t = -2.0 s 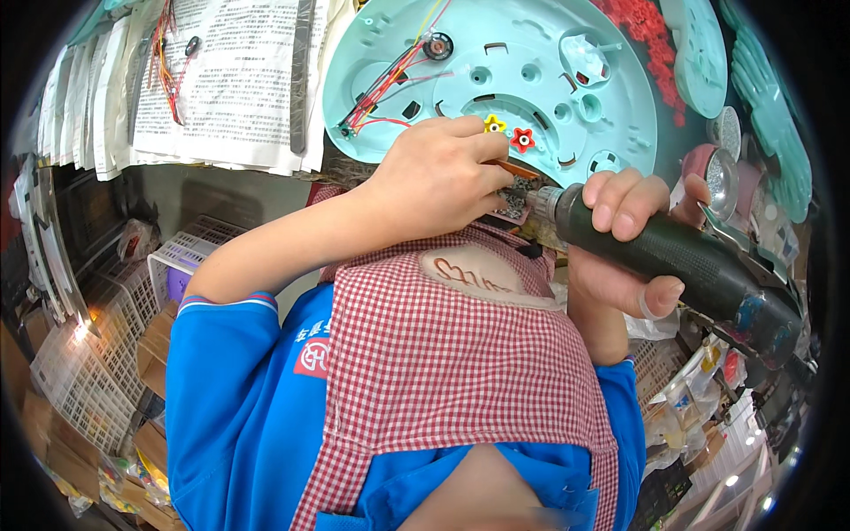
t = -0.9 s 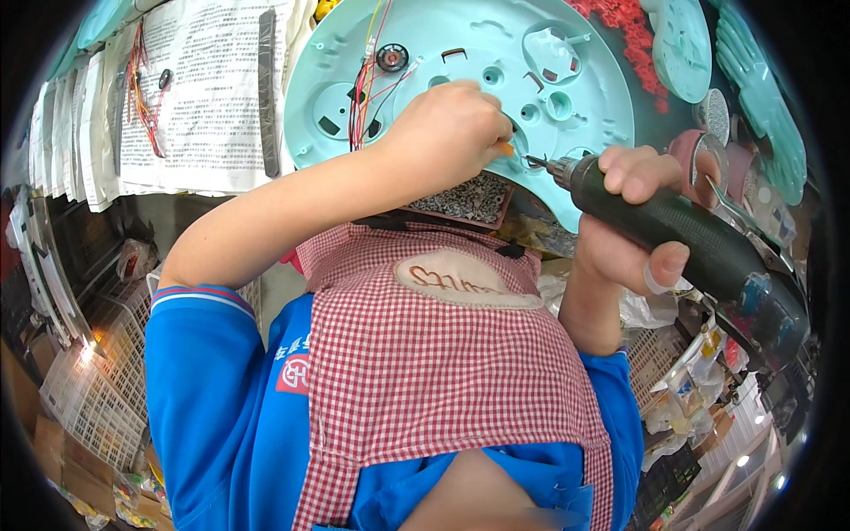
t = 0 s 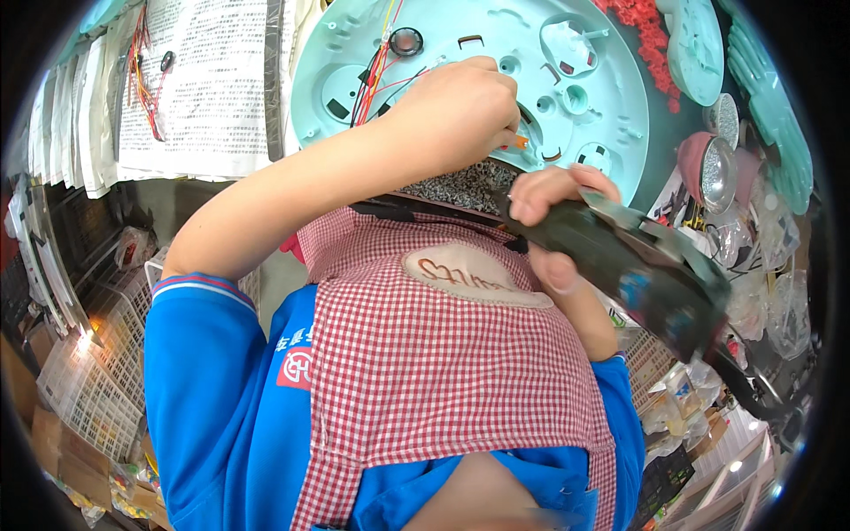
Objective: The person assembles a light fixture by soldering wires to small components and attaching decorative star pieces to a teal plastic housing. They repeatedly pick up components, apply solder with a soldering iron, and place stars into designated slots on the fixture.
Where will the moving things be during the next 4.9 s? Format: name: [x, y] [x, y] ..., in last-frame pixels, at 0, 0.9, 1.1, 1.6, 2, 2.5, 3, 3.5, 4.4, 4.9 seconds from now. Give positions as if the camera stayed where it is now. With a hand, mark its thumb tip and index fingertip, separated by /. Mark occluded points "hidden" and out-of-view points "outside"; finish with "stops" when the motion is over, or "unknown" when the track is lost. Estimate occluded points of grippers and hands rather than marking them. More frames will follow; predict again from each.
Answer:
black electric screwdriver: [618, 263] [667, 268] [670, 275] [694, 251] [664, 212] [669, 200] [661, 242] [674, 268] [616, 170] [751, 187]
wire harness with speaker and orange circuit strip: [379, 80] [381, 96] [381, 96] [381, 76] [384, 74] [386, 75] [377, 93] [377, 93] [388, 56] [387, 116]
left hand: [501, 135]/[504, 124] [479, 202]/[484, 189] [481, 199]/[482, 188] [493, 151]/[489, 134] [465, 120]/[461, 120] [468, 123]/[462, 120] [465, 188]/[468, 178] [470, 199]/[479, 183] [450, 154]/[444, 121] [394, 60]/[398, 24]
right hand: [577, 300]/[597, 141] [674, 355]/[707, 176] [678, 372]/[722, 187] [681, 357]/[730, 149] [615, 253]/[635, 75] [647, 285]/[661, 74] [667, 349]/[689, 146] [674, 381]/[724, 170] [551, 211]/[566, 25] [769, 211]/[775, 126]

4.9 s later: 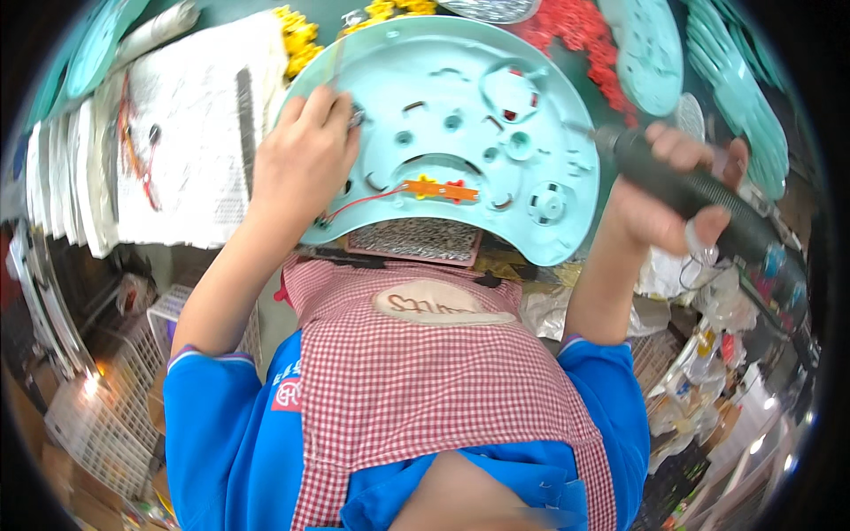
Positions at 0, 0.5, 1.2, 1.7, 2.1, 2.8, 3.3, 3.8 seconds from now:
black electric screwdriver: [697, 196] [685, 137] [686, 231] [686, 227] [689, 237] [684, 238] [682, 222] [681, 189]
wire harness with speaker and orange circuit strip: [348, 186] [355, 183] [439, 180] [451, 192] [453, 194] [457, 203] [455, 193] [456, 192]
left hand: [348, 133]/[346, 99] [361, 137]/[376, 115] [491, 146]/[508, 131] [501, 147]/[505, 135] [511, 161]/[526, 147] [522, 158]/[549, 149] [500, 149]/[508, 138] [504, 140]/[508, 130]
right hand: [716, 219]/[723, 123] [660, 114]/[673, 89] [685, 273]/[710, 159] [680, 262]/[697, 150] [687, 304]/[716, 172] [679, 309]/[706, 153] [672, 259]/[689, 136] [674, 204]/[671, 103]

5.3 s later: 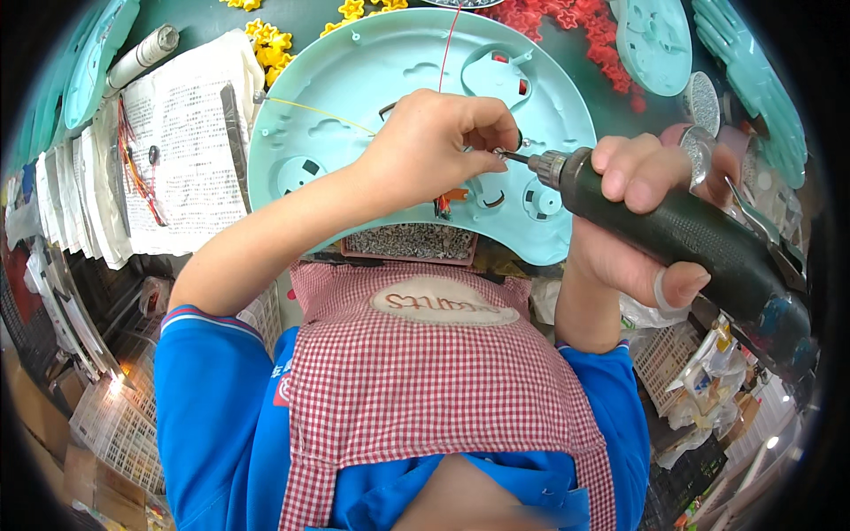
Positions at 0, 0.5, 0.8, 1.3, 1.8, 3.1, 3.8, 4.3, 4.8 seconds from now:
black electric screwdriver: [691, 242] [684, 240] [674, 225] [657, 181] [698, 207] [706, 185] stops
wire harness with speaker and orange circuit strip: [448, 196] [448, 196] [461, 176] [457, 171] [436, 183] [408, 171] [423, 175] [441, 149] [444, 179]
left hand: [496, 154]/[506, 129] [491, 159]/[495, 139] [472, 144]/[477, 121] [446, 134]/[455, 125] [376, 183]/[379, 166] [376, 172]/[368, 159] [373, 164]/[381, 144] [466, 166]/[479, 141] [417, 221]/[408, 148]
right hand: [691, 333]/[725, 136] [679, 357]/[718, 131] [668, 291]/[689, 104] [635, 195]/[625, 60] [705, 197]/[731, 211] [430, 145]/[412, 135] [463, 120]/[431, 104] [468, 141]/[468, 127] [516, 154]/[493, 135]

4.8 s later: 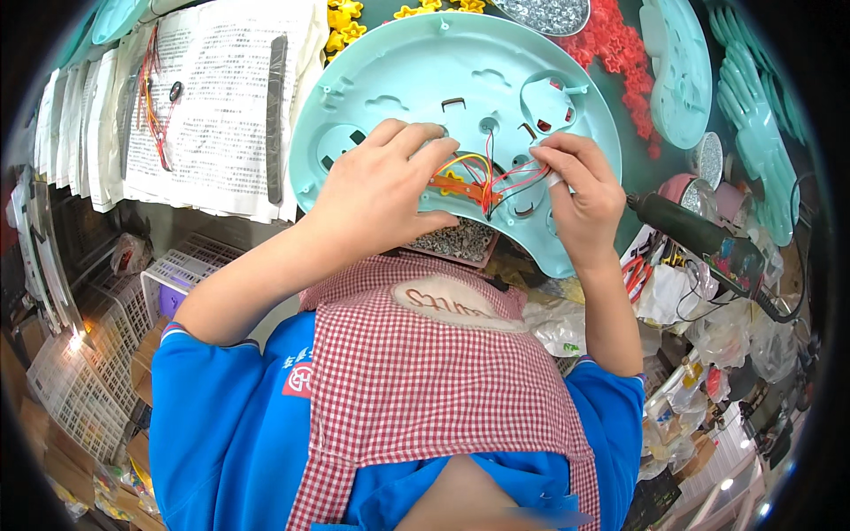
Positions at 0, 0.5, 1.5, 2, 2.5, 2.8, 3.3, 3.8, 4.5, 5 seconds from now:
teal plastic housing: [677, 69] [677, 69] [673, 32] [480, 103] [468, 123] stops
yellow plastic star: hidden hidden hidden outside [454, 193] [439, 200] [453, 183] [454, 176] stops
red plastic star: hidden hidden hidden hidden hidden [608, 64] [476, 195] [482, 187] stops
right hand: [549, 171]/[537, 149] [533, 175]/[521, 151] [647, 97]/[670, 89] [569, 246]/[560, 230] [614, 76]/[611, 63] [603, 62]/[614, 57] [502, 198]/[483, 190] [496, 187]/[498, 174] [468, 260]/[458, 241] [496, 184]/[497, 179]

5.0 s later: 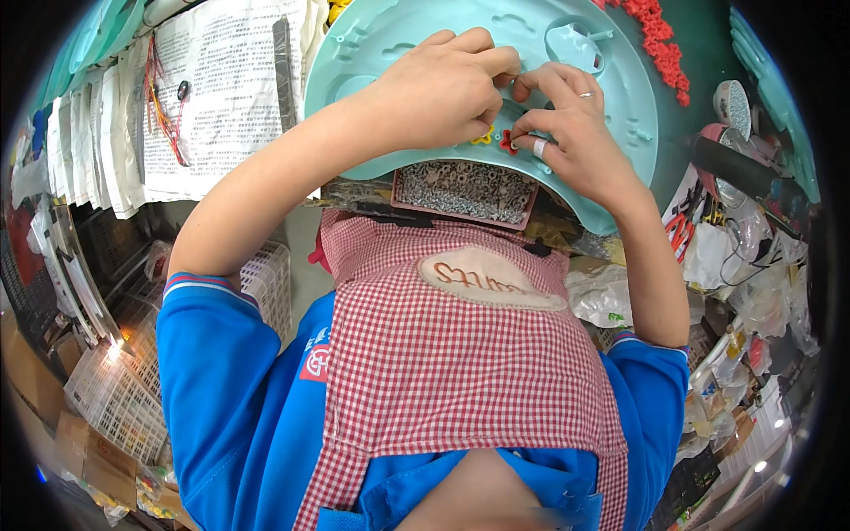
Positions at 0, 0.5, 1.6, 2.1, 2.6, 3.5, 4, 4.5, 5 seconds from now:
black electric screwdriver: [744, 173] [744, 173] [744, 173] [744, 173] [747, 182] [647, 250] [667, 254] [677, 271] [676, 272]
wire harness with speaker and orange circuit strip: [162, 102] [162, 102] [204, 101] hidden [190, 16] [369, 76] [370, 86] stops
wire harness with speaker and orange circuit strip: hidden hidden [228, 140] [178, 108] [243, 94] stops
left hand: [479, 121]/[475, 116] [416, 107]/[416, 92] [176, 104]/[173, 106] unknown
right hand: [527, 140]/[527, 134] [533, 143]/[534, 132] [536, 141]/[534, 120] [720, 188]/[748, 197] [756, 202]/[741, 146] [580, 299]/[617, 131] [675, 359]/[705, 143] [677, 381]/[729, 164] [665, 391]/[733, 179]

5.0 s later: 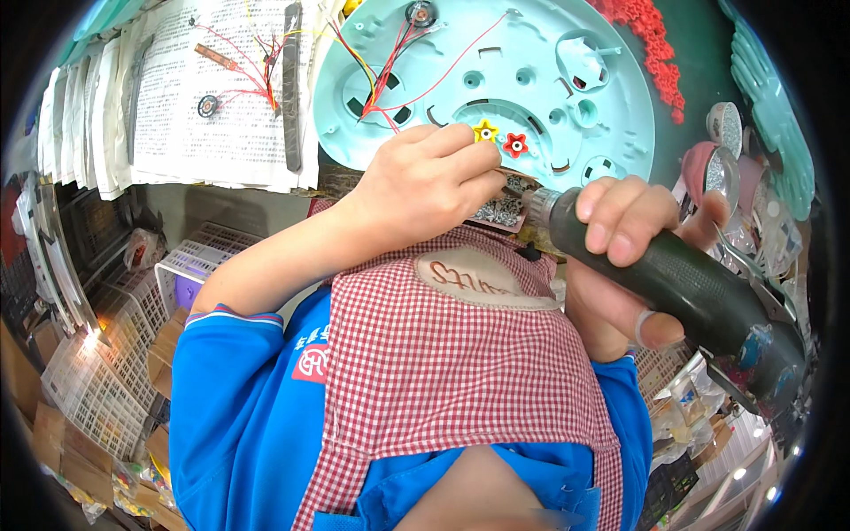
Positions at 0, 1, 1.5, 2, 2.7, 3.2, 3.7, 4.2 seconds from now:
black electric screwdriver: [677, 275] [673, 216] [665, 207] [719, 252] [687, 177] [657, 147] [635, 146] [589, 133]
wire harness with speaker and orange circuit strip: [385, 80] [400, 64] [402, 56] [393, 69] [397, 71] [398, 66] stops
left hand: [483, 190]/[489, 178] [529, 151]/[530, 138] [501, 125]/[509, 117] [484, 133]/[477, 128] [493, 149]/[492, 136] [478, 148]/[475, 133] [481, 147]/[478, 129] [450, 155]/[462, 122]
right hand: [665, 386]/[734, 192] [611, 251]/[594, 119] [606, 238]/[591, 123] [723, 341]/[747, 137] [698, 283]/[706, 78] [720, 318]/[731, 88] [707, 333]/[725, 85] [612, 237]/[626, 41]

